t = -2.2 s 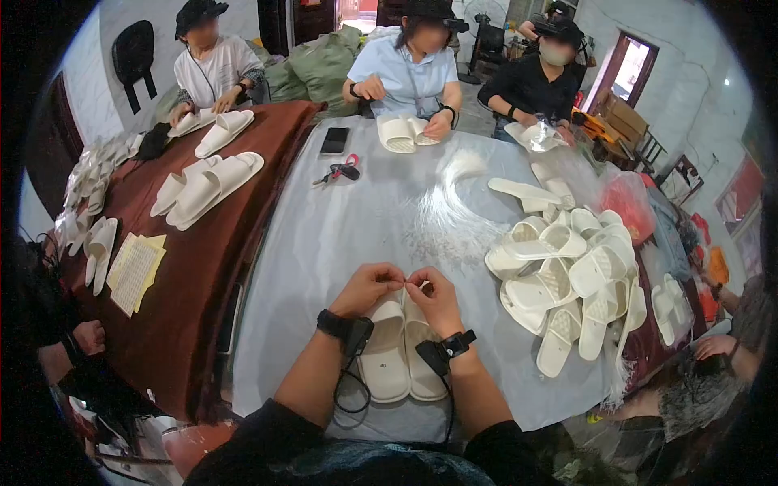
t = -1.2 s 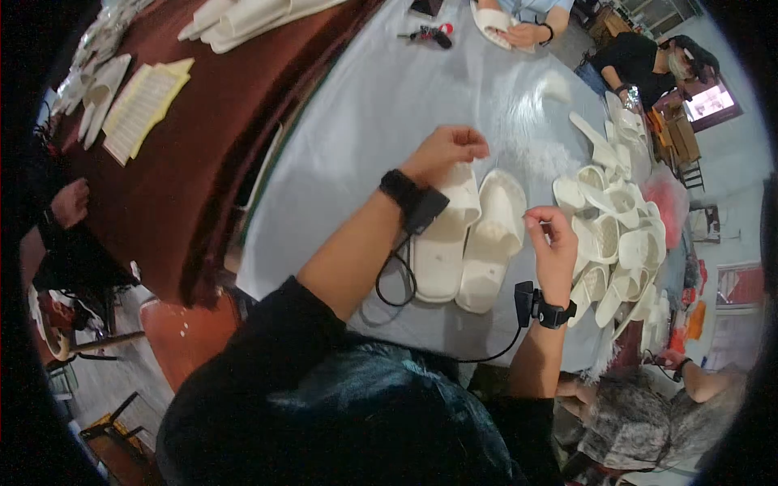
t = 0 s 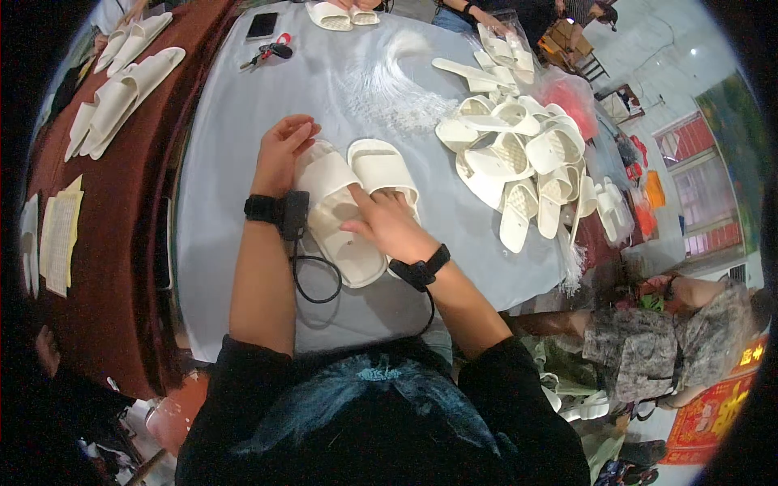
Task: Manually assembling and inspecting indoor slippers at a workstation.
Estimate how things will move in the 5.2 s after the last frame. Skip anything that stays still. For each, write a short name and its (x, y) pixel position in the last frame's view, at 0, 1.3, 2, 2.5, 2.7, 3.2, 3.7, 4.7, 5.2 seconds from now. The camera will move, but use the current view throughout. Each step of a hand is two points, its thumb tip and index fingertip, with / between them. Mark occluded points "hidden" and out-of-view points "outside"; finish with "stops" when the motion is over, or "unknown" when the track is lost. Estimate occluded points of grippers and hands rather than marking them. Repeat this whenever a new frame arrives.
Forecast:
white slipper: (337, 215) (560, 150) hidden hidden hidden hidden hidden hidden hidden
white slipper: (385, 188) (588, 151) hidden hidden hidden hidden hidden hidden hidden
white slipper: (122, 97) (122, 97) (122, 97) (122, 97) (122, 97) (108, 104) (179, 79) (301, 154) (385, 179)
white slipper: (135, 104) (135, 104) (135, 104) (135, 104) (135, 104) (128, 100) (193, 91) (435, 139) (475, 206)
left hand: (308, 125)/(312, 119) (304, 124)/(305, 122) (321, 134)/(321, 132) (323, 139)/(323, 137) (278, 116)/(278, 111) (110, 113)/(106, 98) (154, 111)/(154, 98) (271, 170)/(281, 153) (347, 183)/(376, 171)
right hand: (348, 227)/(353, 187) (567, 142)/(574, 131) (458, 147)/(457, 128) (423, 152)/(414, 153) (415, 157)/(406, 160) (397, 157)/(389, 157) (402, 160)/(394, 152) (498, 147)/(484, 147) (556, 162)/(547, 150)

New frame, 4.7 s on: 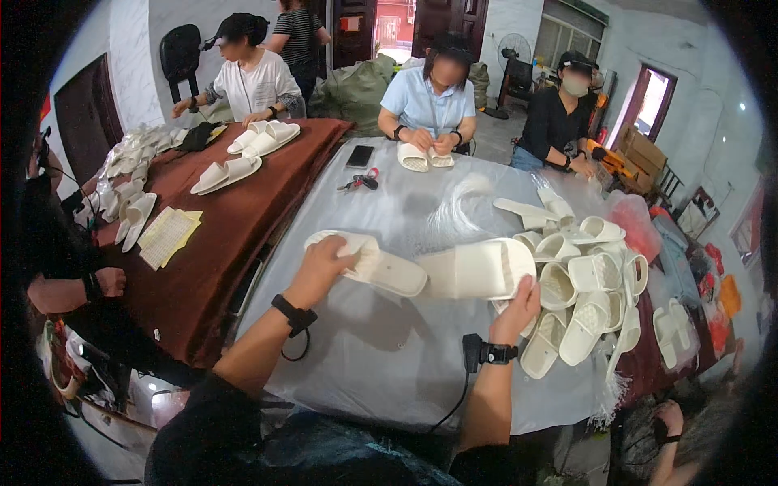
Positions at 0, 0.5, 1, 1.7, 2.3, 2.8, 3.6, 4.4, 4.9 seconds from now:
white slipper: (367, 264) (427, 297) (364, 310) (364, 321) (375, 326) (371, 318) stops
white slipper: (474, 270) (492, 327) (421, 306) (412, 308) (421, 316) stops
thin plastic loop fastener: hidden hidden hidden hidden hidden hidden (604, 391) (602, 415) (653, 450)
left hand: (342, 268)/(352, 258) (397, 294)/(419, 289) (311, 314)/(314, 285) (385, 299)/(395, 269) (392, 292)/(411, 258) (394, 301)/(413, 273) stops
right hand: (528, 277)/(516, 278) (564, 283)/(565, 275) (432, 289)/(440, 261) (425, 357)/(423, 331) (582, 386)/(586, 383) (598, 399)/(604, 395) (596, 392)/(610, 388) (592, 418)/(592, 423) (656, 450)/(652, 451)

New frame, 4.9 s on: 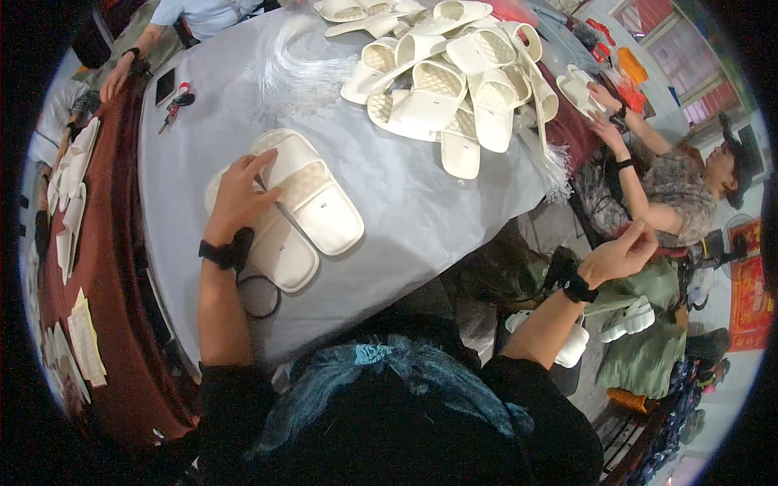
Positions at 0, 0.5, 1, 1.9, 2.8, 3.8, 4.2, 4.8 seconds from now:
thin plastic loop fastener: (637, 221) (442, 201) (365, 246) (369, 238) (367, 229) hidden hidden hidden
left hand: (275, 191)/(272, 152) (239, 181)/(226, 147) (300, 277)/(290, 235) (296, 293)/(296, 280) (305, 274)/(304, 259) (206, 195)/(198, 195) (222, 171)/(217, 170) (222, 164)/(221, 159)
right hand: (641, 220)/(636, 221) (452, 213)/(453, 214) (379, 247)/(382, 248) (376, 240)/(377, 239) (373, 231)/(374, 229) (311, 197)/(305, 192) (309, 201)/(294, 193) (307, 207)/(296, 193)

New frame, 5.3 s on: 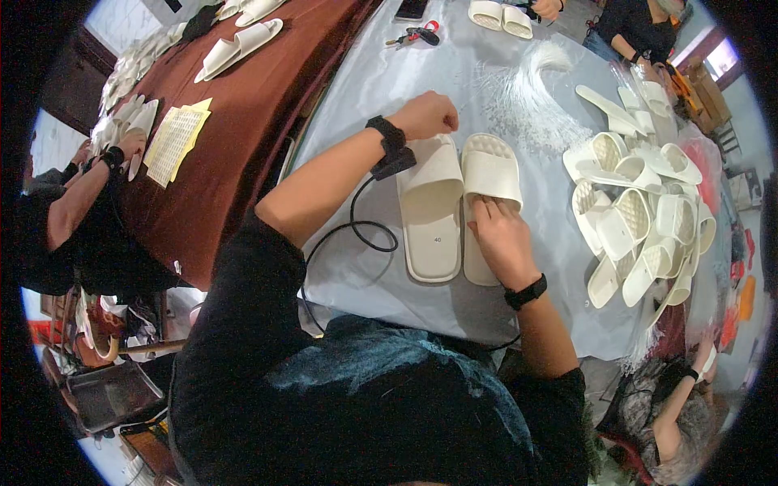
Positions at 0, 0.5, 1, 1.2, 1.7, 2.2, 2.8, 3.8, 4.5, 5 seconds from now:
white slipper: (491, 204) (490, 204) (482, 220) stops
left hand: (448, 130)/(452, 124) (455, 148)/(460, 142) (454, 126)/(455, 122) (444, 134)/(450, 130) (451, 127)/(452, 117) (458, 133)/(461, 135) (462, 145)/(463, 149) stops
right hand: (476, 224)/(478, 209) (475, 225)/(480, 207) (486, 156)/(493, 144) (457, 139)/(463, 130) (471, 133)/(476, 133) (478, 139)/(478, 139) (473, 144)/(474, 145) stops

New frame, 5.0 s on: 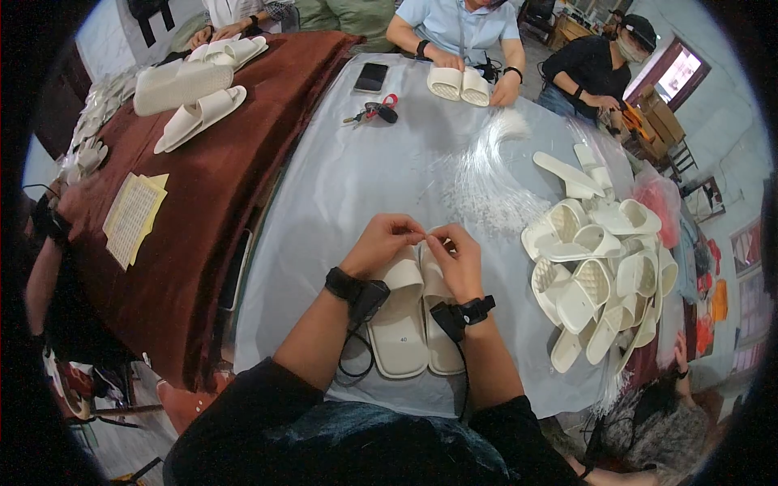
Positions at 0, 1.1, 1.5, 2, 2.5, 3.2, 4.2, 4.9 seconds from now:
left hand: (421, 238)/(421, 237) (430, 240)/(432, 237) (429, 241)/(430, 239) (431, 243)/(430, 242) (436, 236)/(435, 234) (453, 227)/(449, 228) unknown
right hand: (430, 239)/(433, 239) (438, 235)/(440, 234) (438, 237)/(441, 236) (438, 239)/(440, 240) (446, 232)/(449, 234) (441, 228)/(451, 233) (451, 225)/(457, 226) (448, 228)/(454, 228)

